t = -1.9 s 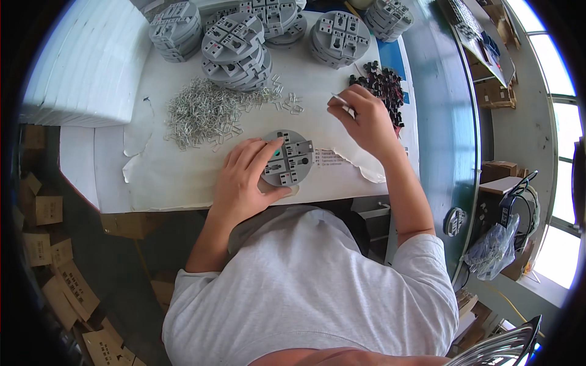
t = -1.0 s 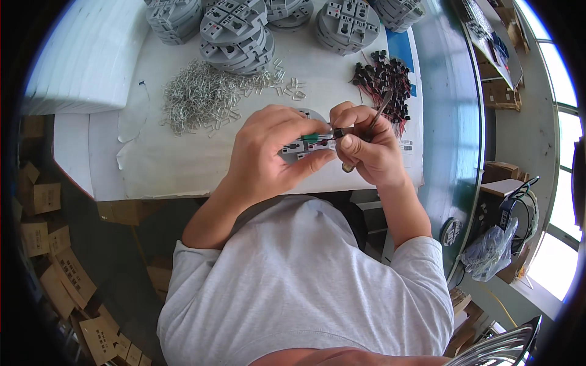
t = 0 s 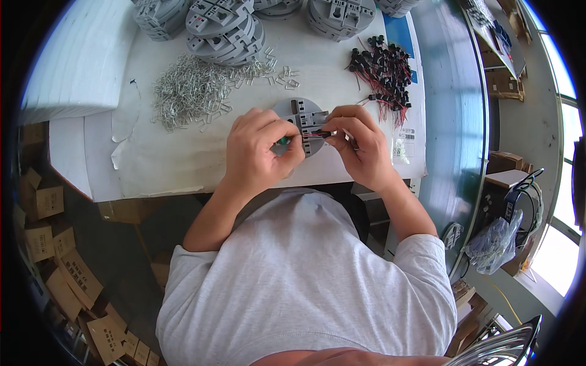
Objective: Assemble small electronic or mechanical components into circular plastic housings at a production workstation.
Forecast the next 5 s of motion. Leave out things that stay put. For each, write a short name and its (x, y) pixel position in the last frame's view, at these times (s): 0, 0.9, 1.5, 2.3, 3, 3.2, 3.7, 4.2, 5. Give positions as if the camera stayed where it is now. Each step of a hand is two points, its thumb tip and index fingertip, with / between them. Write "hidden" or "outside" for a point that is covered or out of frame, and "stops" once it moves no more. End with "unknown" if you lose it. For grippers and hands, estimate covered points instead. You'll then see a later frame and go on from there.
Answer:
flat-blade screwdriver: (353, 143) (326, 90) (336, 69) (324, 100) (337, 84) (337, 84) (332, 81) (358, 105) (312, 135)
small green plastic tool: (283, 141) hidden hidden hidden (273, 128) (295, 109) (287, 119) (279, 129) hidden
black component with red wires: (325, 134) (318, 141) (320, 133) (320, 134) (321, 134) (321, 134) (318, 133) (303, 132) (278, 131)
left hand: (298, 142)/(295, 138) (303, 164)/(304, 117) (304, 160)/(304, 116) (302, 159)/(300, 116) (293, 141)/(283, 108) (299, 118)/(295, 102) (306, 118)/(299, 97) (308, 167)/(305, 131) (303, 167)/(281, 103)
right hand: (328, 140)/(325, 129) (311, 94)/(311, 85) (320, 79)/(319, 69) (308, 109)/(315, 105) (316, 86)/(320, 101) (321, 85)/(320, 101) (323, 82)/(318, 98) (355, 90)/(340, 111) (307, 138)/(329, 139)

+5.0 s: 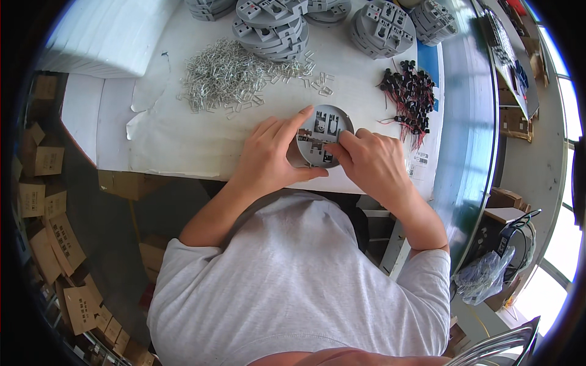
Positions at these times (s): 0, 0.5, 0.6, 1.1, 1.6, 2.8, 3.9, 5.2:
round gray plastic housing: (324, 136) (323, 136) (323, 136) (320, 136) (332, 140) (482, 191) stops
round gray plastic housing: (385, 27) (385, 27) (385, 27) (385, 27) (385, 27) (386, 25) (324, 140) (324, 139)
flat-blade screwdriver: (335, 144) (333, 143) (333, 142) (325, 141) hidden (390, 54) (373, 86) (383, 145)
small green plastic tool: hidden hidden hidden hidden hidden (301, 139) hidden (326, 134)
left hand: (321, 173)/(313, 107) (320, 173)/(312, 107) (321, 173)/(312, 107) (324, 174)/(313, 108) (310, 170)/(304, 110) (306, 140)/(312, 129) (316, 173)/(326, 120) (337, 135)/(338, 134)
right hand: (330, 146)/(351, 150) (327, 143)/(347, 149) (327, 143)/(348, 149) (322, 143)/(348, 153) (330, 153)/(349, 151) (389, 55)/(393, 46) (375, 95)/(376, 87) (351, 139)/(351, 124)

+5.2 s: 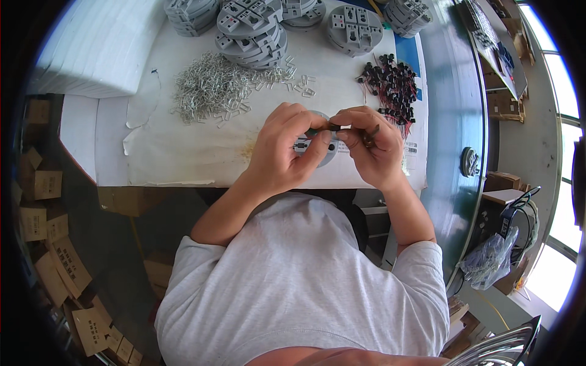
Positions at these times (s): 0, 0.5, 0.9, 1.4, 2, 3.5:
flat-blade screwdriver: (368, 138) (364, 156) (367, 160) (373, 147) (370, 159) (322, 72)
small green plastic tool: (311, 133) (296, 145) (305, 145) (320, 155) (317, 154) hidden
black component with red wires: (333, 127) (336, 148) (332, 149) (343, 152) (341, 158) (330, 148)
left hand: (322, 133)/(322, 131) (312, 150)/(305, 153) (318, 152)/(310, 148) (332, 161)/(328, 156) (329, 161)/(329, 158) (309, 166)/(307, 123)
right hand: (337, 135)/(335, 121) (343, 148)/(338, 140) (343, 154)/(338, 146) (345, 158)/(342, 144) (337, 162)/(339, 151) (319, 78)/(321, 72)

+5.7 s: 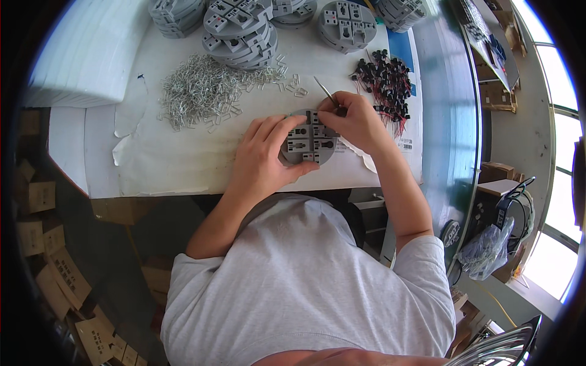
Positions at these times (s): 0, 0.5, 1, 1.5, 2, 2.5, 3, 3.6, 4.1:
flat-blade screwdriver: (335, 103) (335, 102) (345, 99) (329, 98) (370, 85) (329, 141) (323, 143) (321, 143) (313, 143)
small green plastic tool: hidden hidden (288, 117) (305, 117) (305, 119) hidden hidden hidden hidden
black component with red wires: (329, 145) (328, 145) (330, 146) (330, 146) (313, 142) (294, 138) stops
left hand: (305, 162)/(302, 119) (307, 162)/(302, 119) (300, 131)/(295, 110) (306, 127)/(305, 107) (315, 161)/(330, 116) (310, 169)/(296, 107) stops
right hand: (320, 118)/(324, 116) (318, 118)/(322, 116) (323, 103)/(322, 108) (318, 99)/(316, 104) (370, 80)/(345, 77) (322, 142)/(338, 143) (323, 145)/(343, 146) (317, 144)/(339, 147) (316, 146)/(339, 150)

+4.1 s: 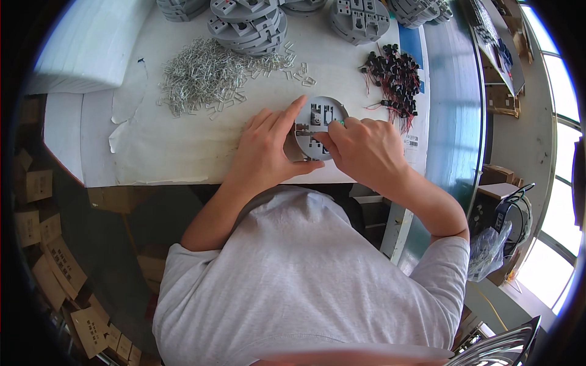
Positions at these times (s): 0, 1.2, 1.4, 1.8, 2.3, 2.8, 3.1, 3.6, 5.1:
round gray plastic housing: (321, 128) (318, 128) (326, 121) (470, 116) (472, 134) stops
round gray plastic housing: hidden (448, 24) (448, 24) (448, 24) (444, 30) outside outside (294, 126) (313, 124)
short stack of gray housings: hidden (444, 29) (444, 29) (444, 29) (439, 35) (373, 6) (367, 11) stops
flat-blade screwdriver: (319, 135) (330, 162) (332, 166) (352, 124) (374, 73) (391, 30) (394, 8) (367, 93) (369, 140)
left hand: (318, 163)/(304, 95) (289, 151)/(285, 111) (285, 139)/(291, 124) (282, 125)/(292, 118) (284, 126)/(294, 120) (298, 133)/(307, 124) (305, 138)/(312, 123) (295, 159)/(296, 102) (317, 141)/(315, 133)
right hand: (322, 137)/(346, 143) (313, 162)/(322, 142) (326, 152)/(337, 129) (470, 110)/(478, 113) (428, 39)/(440, 38) (386, 33)/(401, 17) (390, 17)/(393, 10) (354, 96)/(354, 87) (330, 146)/(332, 134)

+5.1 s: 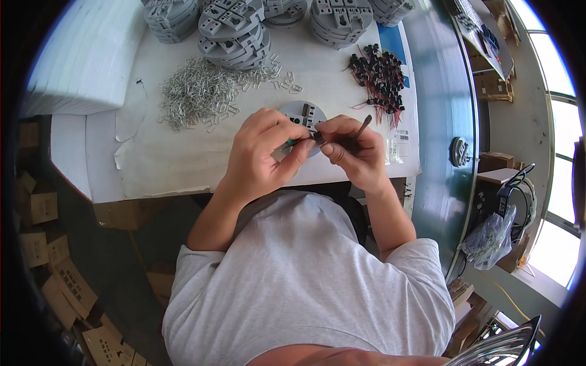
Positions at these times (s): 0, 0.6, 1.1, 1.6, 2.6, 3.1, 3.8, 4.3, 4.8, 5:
flat-blade screwdriver: (355, 137) (344, 155) (325, 140) (323, 161) (310, 75) (305, 75) (334, 84) (326, 99) (331, 95) (328, 94)
small green plastic tool: (289, 143) (293, 150) hidden hidden hidden hidden hidden hidden (290, 126) (286, 126)
black component with red wires: (318, 136) (317, 150) (318, 147) (319, 144) (320, 142) (321, 140) stops
left hand: (307, 143)/(304, 136) (307, 154)/(305, 147) (300, 141)/(301, 121) (303, 162)/(299, 119) unknown
right hand: (319, 147)/(321, 135) (317, 152)/(319, 141) (326, 143)/(327, 134) (329, 158)/(322, 149) (305, 90)/(307, 82) (300, 89)/(303, 79) (321, 97)/(324, 95) (310, 111)/(320, 105) stops

